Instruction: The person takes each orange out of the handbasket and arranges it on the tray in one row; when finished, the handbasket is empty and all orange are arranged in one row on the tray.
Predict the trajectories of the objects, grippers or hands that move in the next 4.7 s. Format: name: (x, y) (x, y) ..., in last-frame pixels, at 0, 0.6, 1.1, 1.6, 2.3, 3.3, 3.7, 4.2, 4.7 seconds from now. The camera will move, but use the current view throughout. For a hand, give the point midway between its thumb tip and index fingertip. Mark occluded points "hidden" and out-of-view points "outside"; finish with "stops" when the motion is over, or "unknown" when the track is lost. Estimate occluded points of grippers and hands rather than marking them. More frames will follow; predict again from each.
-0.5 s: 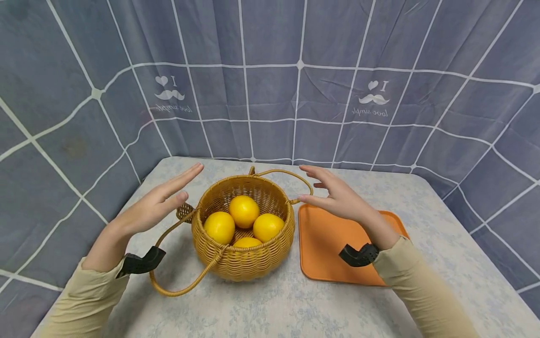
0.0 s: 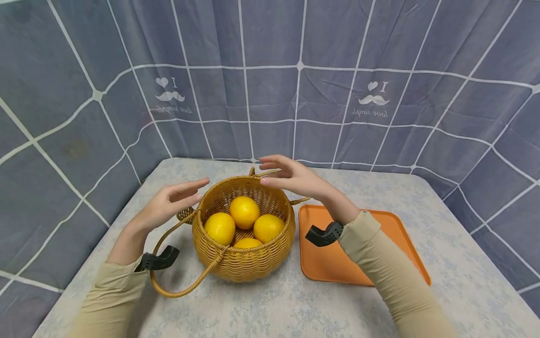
right hand: (258, 171) (229, 185) (224, 195) (226, 201) (232, 211) (232, 212) (229, 215) (229, 214) (229, 203)

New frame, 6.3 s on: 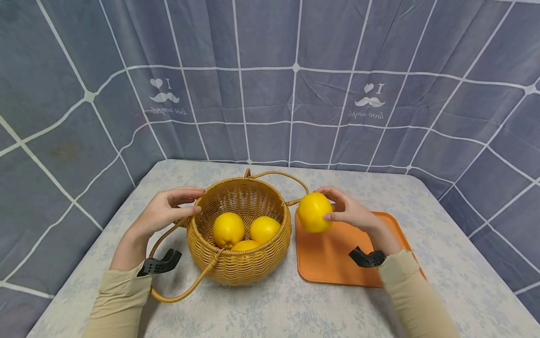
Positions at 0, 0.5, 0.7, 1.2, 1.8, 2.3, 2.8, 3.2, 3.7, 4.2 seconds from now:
yellow orange: (315, 212) (316, 227) (314, 231) (311, 232) (310, 229) (311, 229) (314, 228) stops
right hand: (315, 206) (316, 221) (314, 224) (312, 226) (308, 229) (310, 227) (311, 226) (311, 226) (317, 221) (321, 188)

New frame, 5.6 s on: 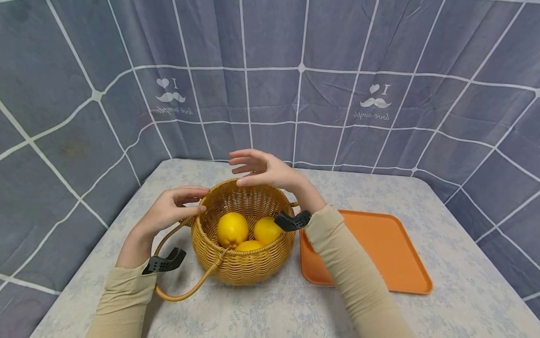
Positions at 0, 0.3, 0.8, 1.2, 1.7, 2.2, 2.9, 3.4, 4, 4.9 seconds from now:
yellow orange: (232, 229) (232, 229) (232, 229) (232, 229) (232, 229) (232, 229) (233, 230) (232, 230) (225, 233) (223, 236)
right hand: (231, 168) (226, 178) (225, 192) (225, 202) (226, 212) (227, 219) (229, 224) (229, 223) (227, 225) (222, 231)

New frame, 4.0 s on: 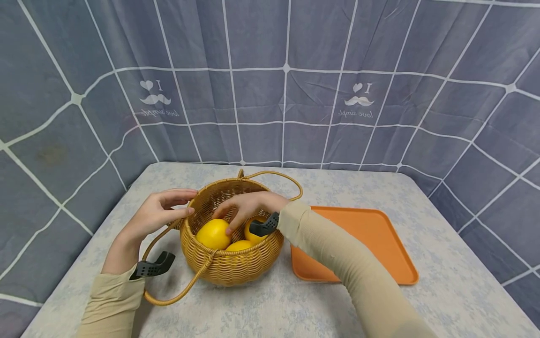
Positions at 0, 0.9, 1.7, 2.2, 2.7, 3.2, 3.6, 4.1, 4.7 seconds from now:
yellow orange: (213, 235) (212, 237) (212, 239) (212, 239) (212, 235) (215, 225) (223, 220) (242, 205) (274, 191)
right hand: (216, 226) (210, 232) (209, 235) (210, 236) (211, 229) (215, 217) (225, 213) (249, 198) (284, 188)

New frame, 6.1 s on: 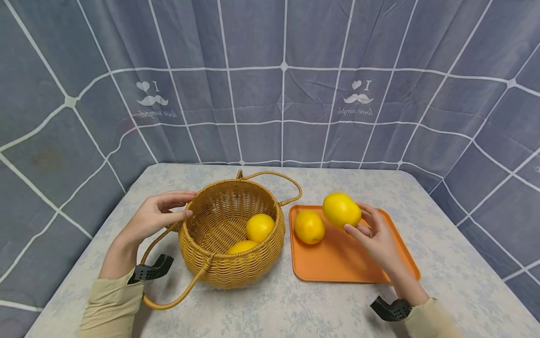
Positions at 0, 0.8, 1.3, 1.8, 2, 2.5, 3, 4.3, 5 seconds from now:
yellow orange: (342, 210) (342, 222) (338, 225) (336, 228) (336, 229) (334, 230) (335, 230) (337, 229) (340, 229)
right hand: (350, 215) (347, 224) (342, 229) (339, 233) stops

